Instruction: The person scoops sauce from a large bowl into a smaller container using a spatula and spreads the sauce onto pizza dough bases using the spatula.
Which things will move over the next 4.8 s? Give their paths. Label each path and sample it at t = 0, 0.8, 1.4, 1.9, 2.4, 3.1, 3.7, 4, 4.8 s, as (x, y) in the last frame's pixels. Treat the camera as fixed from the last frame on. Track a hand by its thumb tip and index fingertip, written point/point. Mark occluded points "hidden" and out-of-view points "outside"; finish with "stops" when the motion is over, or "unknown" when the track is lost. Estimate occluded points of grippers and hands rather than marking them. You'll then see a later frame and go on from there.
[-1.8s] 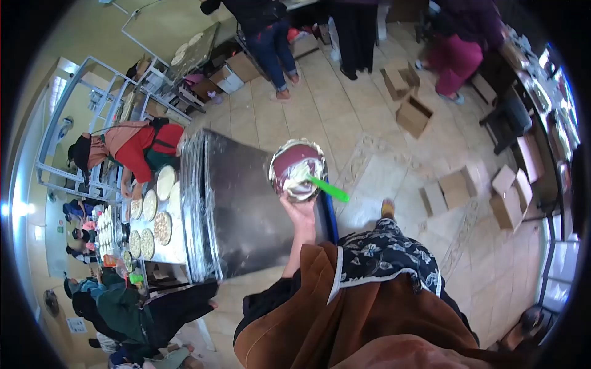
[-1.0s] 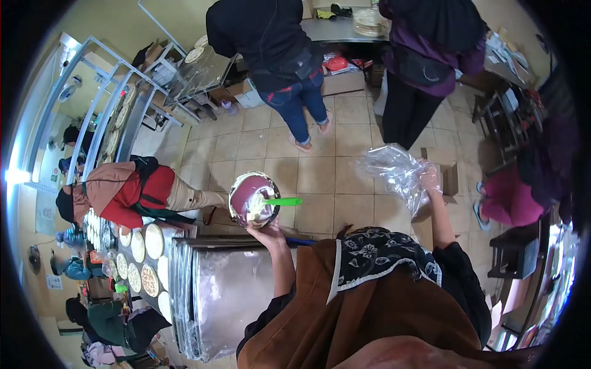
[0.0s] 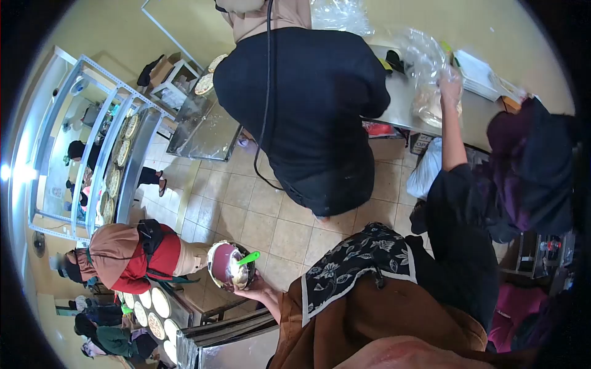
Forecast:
small maroon bowl: (231, 266) (273, 263) (277, 308) outside outside outside outside outside outside
green spatula: (246, 261) (280, 256) (289, 299) (306, 362) outside outside outside outside outside
clear plastic bag: (427, 69) (324, 16) (320, 17) hidden hidden hidden hidden hidden hidden
left hand: (234, 285)/(232, 272) (288, 276)/(278, 272) (295, 319)/(284, 315) outside outside outside outside outside outside
right hand: (439, 70)/(447, 70) (326, 17)/(321, 13) (333, 8)/outside (269, 318)/(261, 313) outside outside outside outside outside

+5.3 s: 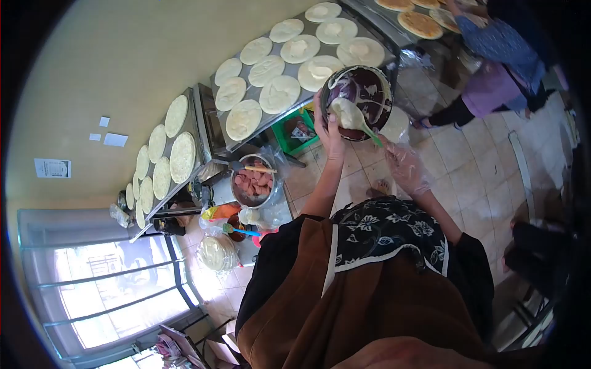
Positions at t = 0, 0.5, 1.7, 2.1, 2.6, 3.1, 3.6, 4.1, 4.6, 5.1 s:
small maroon bowl: (356, 102) (309, 65) (262, 58) (325, 47) (491, 142) (530, 148) (560, 128) hidden hidden hidden
green spatula: (362, 125) (315, 74) (288, 26) (402, 74) (453, 290) (512, 226) (554, 187) hidden hidden hidden
left hand: (332, 113)/(319, 92) (288, 77)/(288, 76) (244, 66)/(253, 67) (303, 48)/(307, 54) (478, 117)/(477, 128) (525, 129)/(522, 137) (556, 114)/(554, 120) unknown
right hand: (387, 150)/(381, 131) (333, 77)/(331, 79) (299, 29)/(301, 33) (408, 87)/(407, 95) (439, 294)/(434, 296) (504, 231)/(500, 231) (553, 192)/(551, 193) unknown

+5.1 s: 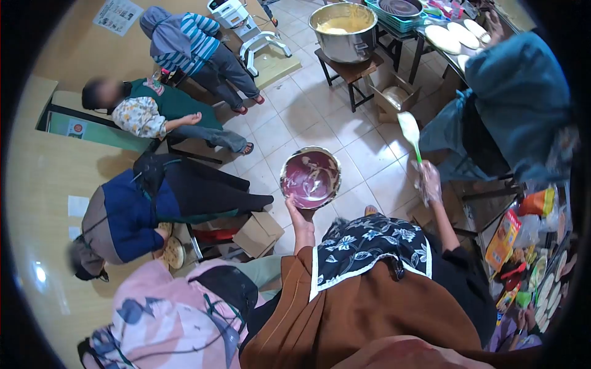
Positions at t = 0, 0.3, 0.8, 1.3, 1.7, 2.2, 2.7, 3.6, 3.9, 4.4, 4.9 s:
small maroon bowl: (310, 178) (278, 112) (284, 15) (301, 10) (304, 11) (303, 8) outside (313, 0) (315, 6) (312, 3) outside
green spatula: (415, 142) (361, 42) (352, 15) (352, 33) (349, 38) (337, 31) outside (354, 17) (348, 38) (337, 24) outside
left hand: (289, 195)/(297, 187) (262, 124)/(268, 123) (274, 21)/(277, 23) (293, 12)/(297, 14) (296, 12)/(302, 15) (295, 9)/(299, 13) outside/(299, 3) outside/(305, 3) (300, 5)/(306, 9) (298, 2)/(305, 6) outside/(306, 2)
right hand: (420, 165)/(416, 166) (366, 61)/(363, 64) (362, 17)/(363, 17) (357, 32)/(359, 33) (353, 38)/(356, 39) (345, 29)/(347, 32) outside (363, 15)/(365, 15) (353, 37)/(355, 39) (341, 22)/(343, 27) outside

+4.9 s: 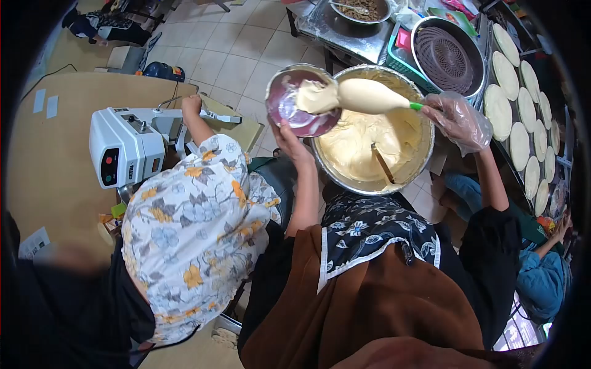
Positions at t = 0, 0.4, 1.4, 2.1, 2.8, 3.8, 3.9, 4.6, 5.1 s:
small maroon bowl: (303, 101) (343, 110) (293, 167) (292, 180) (317, 196) (292, 167) (292, 167) (306, 185) (336, 176)
green spatula: (397, 101) (385, 119) (349, 145) (386, 179) (387, 181) (350, 156) (352, 161) (390, 202) (390, 198)
left hand: (281, 124)/(282, 117) (309, 120)/(314, 113) (274, 190)/(277, 170) (280, 210)/(278, 193) (290, 217)/(294, 198) (276, 195)/(281, 175) (276, 197)/(279, 176) (291, 214)/(291, 192) (303, 198)/(307, 180)
right hand: (421, 111)/(423, 108) (429, 133)/(416, 120) (353, 141)/(356, 137) (406, 189)/(413, 183) (426, 190)/(424, 186) (357, 156)/(360, 152) (360, 160)/(364, 157) (415, 219)/(419, 212) (429, 209)/(424, 204)

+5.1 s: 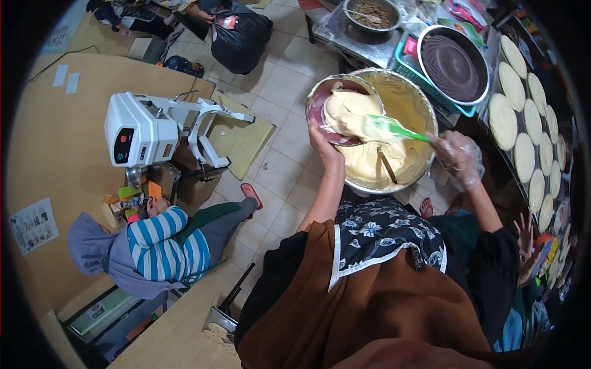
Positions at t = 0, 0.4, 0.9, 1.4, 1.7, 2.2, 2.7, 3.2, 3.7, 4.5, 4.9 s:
small maroon bowl: (344, 111) (299, 105) (308, 114) (293, 115) (298, 120) (359, 127) (313, 114) (319, 137) (312, 138) (348, 137) (350, 139)
green spatula: (398, 130) (386, 115) (365, 126) (359, 129) (391, 125) (380, 112) (404, 114) (369, 125) (363, 128) (384, 127) (395, 129)
left hand: (308, 124)/(315, 116) (275, 129)/(281, 118) (282, 130)/(290, 120) (273, 135)/(276, 125) (274, 138)/(277, 131) (325, 128)/(336, 122) (283, 126)/(293, 115) (290, 143)/(300, 135) (285, 148)/(293, 138) (314, 142)/(323, 134) (316, 143)/(326, 136)
right hand: (439, 146)/(433, 134) (406, 118)/(407, 117) (373, 126)/(377, 127) (376, 130)/(382, 128) (415, 132)/(419, 124) (423, 119)/(412, 107) (430, 119)/(433, 119) (379, 125)/(383, 125) (370, 127)/(374, 127) (422, 128)/(422, 119) (439, 134)/(439, 129)

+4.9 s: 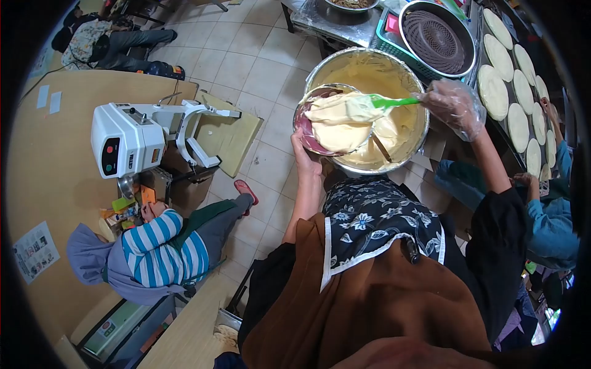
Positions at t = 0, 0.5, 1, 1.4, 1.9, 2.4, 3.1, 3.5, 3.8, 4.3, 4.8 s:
small maroon bowl: (333, 120) (300, 129) (306, 138) (295, 131) (308, 114) (343, 95) (295, 117) (293, 120) (294, 118) (304, 109) (348, 90)
green spatula: (380, 103) (369, 99) (349, 106) (346, 105) (393, 85) (390, 100) (360, 100) (354, 109) (347, 108) (387, 88) (374, 95)
left hand: (297, 128)/(308, 120) (270, 142)/(277, 132) (274, 145)/(283, 137) (266, 142)/(274, 131) (277, 131)/(283, 121) (311, 110)/(318, 101) (269, 132)/(275, 121) (266, 132)/(273, 122) (269, 131)/(274, 120) (276, 128)/(281, 117) (316, 104)/(321, 96)
right hand: (427, 105)/(427, 99) (385, 97)/(387, 97) (356, 104)/(362, 103) (359, 101)/(365, 100) (419, 88)/(425, 84) (435, 117)/(427, 106) (375, 98)/(377, 98) (362, 107)/(365, 106) (362, 105)/(364, 104) (414, 91)/(417, 92) (422, 113)/(421, 105)

